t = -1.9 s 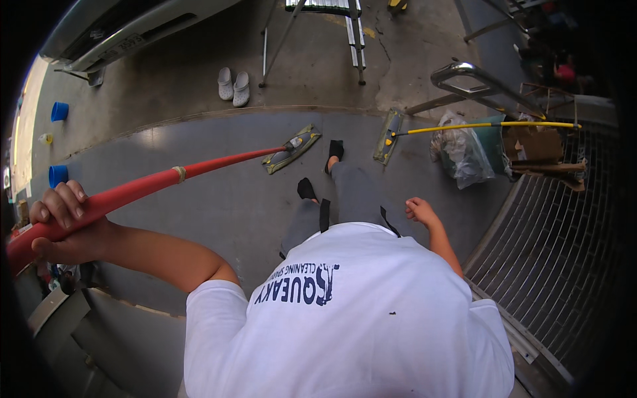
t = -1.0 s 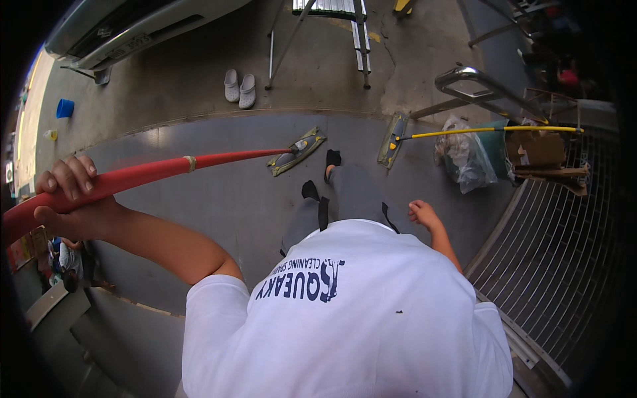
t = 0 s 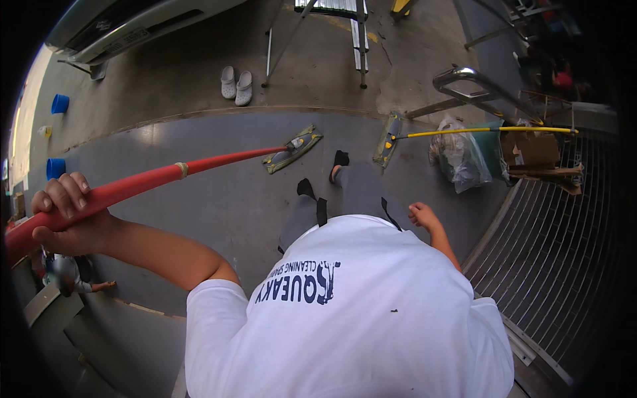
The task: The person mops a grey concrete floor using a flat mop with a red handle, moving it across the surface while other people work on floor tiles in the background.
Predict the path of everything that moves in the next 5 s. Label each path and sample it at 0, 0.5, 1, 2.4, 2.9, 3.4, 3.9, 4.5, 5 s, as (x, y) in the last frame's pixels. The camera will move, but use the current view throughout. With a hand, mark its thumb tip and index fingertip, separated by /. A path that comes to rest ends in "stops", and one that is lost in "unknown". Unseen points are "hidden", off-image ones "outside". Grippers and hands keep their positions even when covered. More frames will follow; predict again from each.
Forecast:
flat mop with red handle: (182, 169) (160, 257) (164, 253) (193, 188) (422, 159) (496, 170) (414, 345) (398, 310) (493, 212)
left hand: (39, 243)/(50, 204) (66, 342)/(79, 330) (75, 301)/(94, 301) (160, 158)/(167, 153) (409, 136)/(394, 134) (491, 141)/(481, 134) (405, 301)/(398, 310) (371, 266)/(368, 273) (468, 153)/(459, 152)
right hand: (409, 208)/(409, 210) (400, 187)/(399, 188) (388, 171)/(388, 174) (434, 141)/(427, 129) unknown

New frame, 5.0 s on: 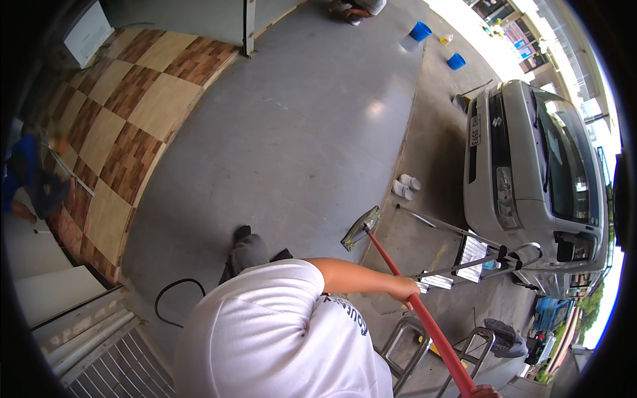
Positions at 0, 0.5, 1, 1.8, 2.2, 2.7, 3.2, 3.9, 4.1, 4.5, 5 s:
flat mop with red handle: (416, 302) (282, 302) (182, 247) (375, 345) (320, 316) (185, 271) (120, 313) (150, 337) (212, 351) (227, 331) (247, 304)
left hand: (408, 309)/(409, 299) (306, 296)/(303, 283) (214, 238)/(210, 232) (382, 337)/(384, 331) (310, 318)/(306, 307) (210, 252)/(203, 253) (141, 294)/(138, 296) (184, 325)/(176, 317) (245, 344)/(242, 334) (300, 338)/(307, 315) (118, 310)/(113, 303)

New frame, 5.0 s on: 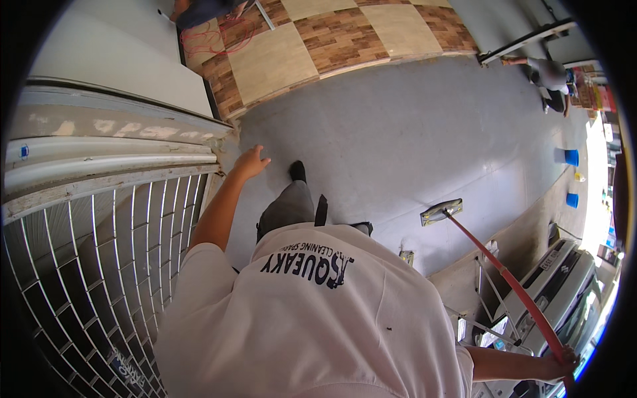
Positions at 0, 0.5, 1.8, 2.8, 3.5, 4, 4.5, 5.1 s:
flat mop with red handle: (503, 270) (493, 244) (491, 227) (489, 216) (484, 224) (481, 231) (476, 232) (480, 224)
left hand: (271, 161)/(263, 148) (268, 163)/(263, 159) (249, 160)/(243, 160) (249, 161)/(244, 160) (249, 160)/(243, 160) (248, 155)/(241, 156) (250, 149)/(243, 150) (246, 157)/(240, 160)

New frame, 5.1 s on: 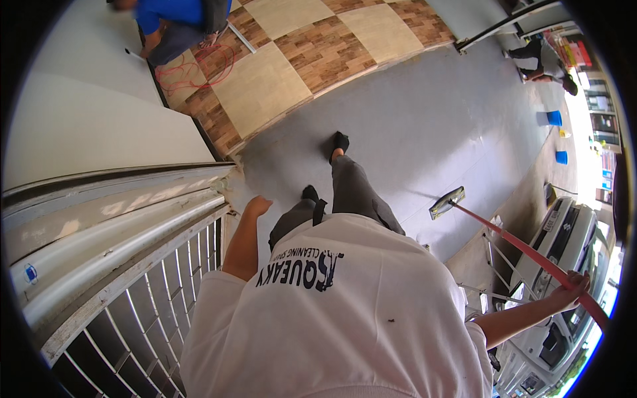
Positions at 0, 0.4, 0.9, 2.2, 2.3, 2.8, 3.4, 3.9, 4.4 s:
left hand: (272, 202)/(264, 205) (284, 196)/(276, 195) (282, 198)/(274, 198) (290, 200)/(281, 199) (292, 196)/(283, 195) (287, 195)/(278, 192) (294, 196)/(285, 196) (295, 192)/(285, 189) (288, 201)/(279, 198)
right hand: (585, 279)/(585, 271) (583, 284)/(582, 275) (578, 301)/(578, 292) (573, 312)/(573, 301) (570, 317)/(571, 305) (568, 319)/(566, 309) (570, 313)/(564, 307) (566, 319)/(565, 308) (578, 294)/(577, 283)

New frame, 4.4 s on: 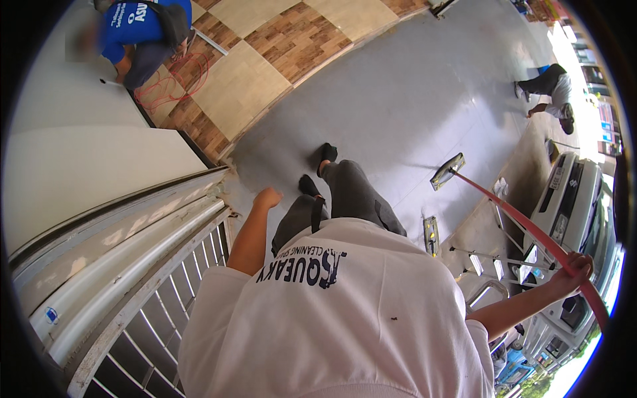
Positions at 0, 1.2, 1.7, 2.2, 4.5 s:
flat mop with red handle: (502, 204) (502, 207) (501, 216) (503, 218) (443, 267)
left hand: (282, 195)/(273, 194) (283, 192)/(273, 191) (284, 188)/(275, 186) (284, 190)/(274, 188) (429, 253)/(427, 249)
right hand: (587, 268)/(585, 256) (579, 288)/(575, 278) (574, 299)/(576, 284) (571, 303)/(575, 287) (515, 394)/(513, 382)

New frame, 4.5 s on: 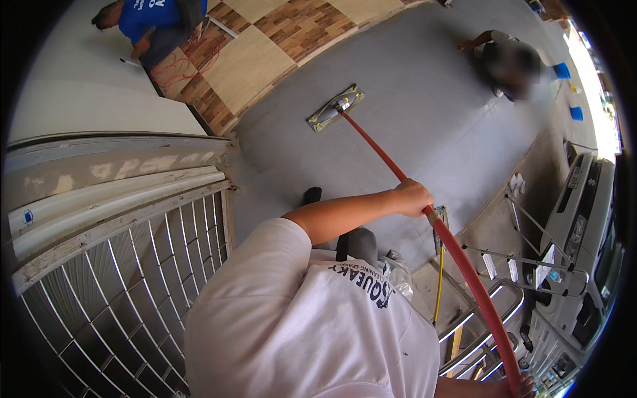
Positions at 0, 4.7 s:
left hand: (422, 214)/(420, 208) (227, 168)/(228, 133)

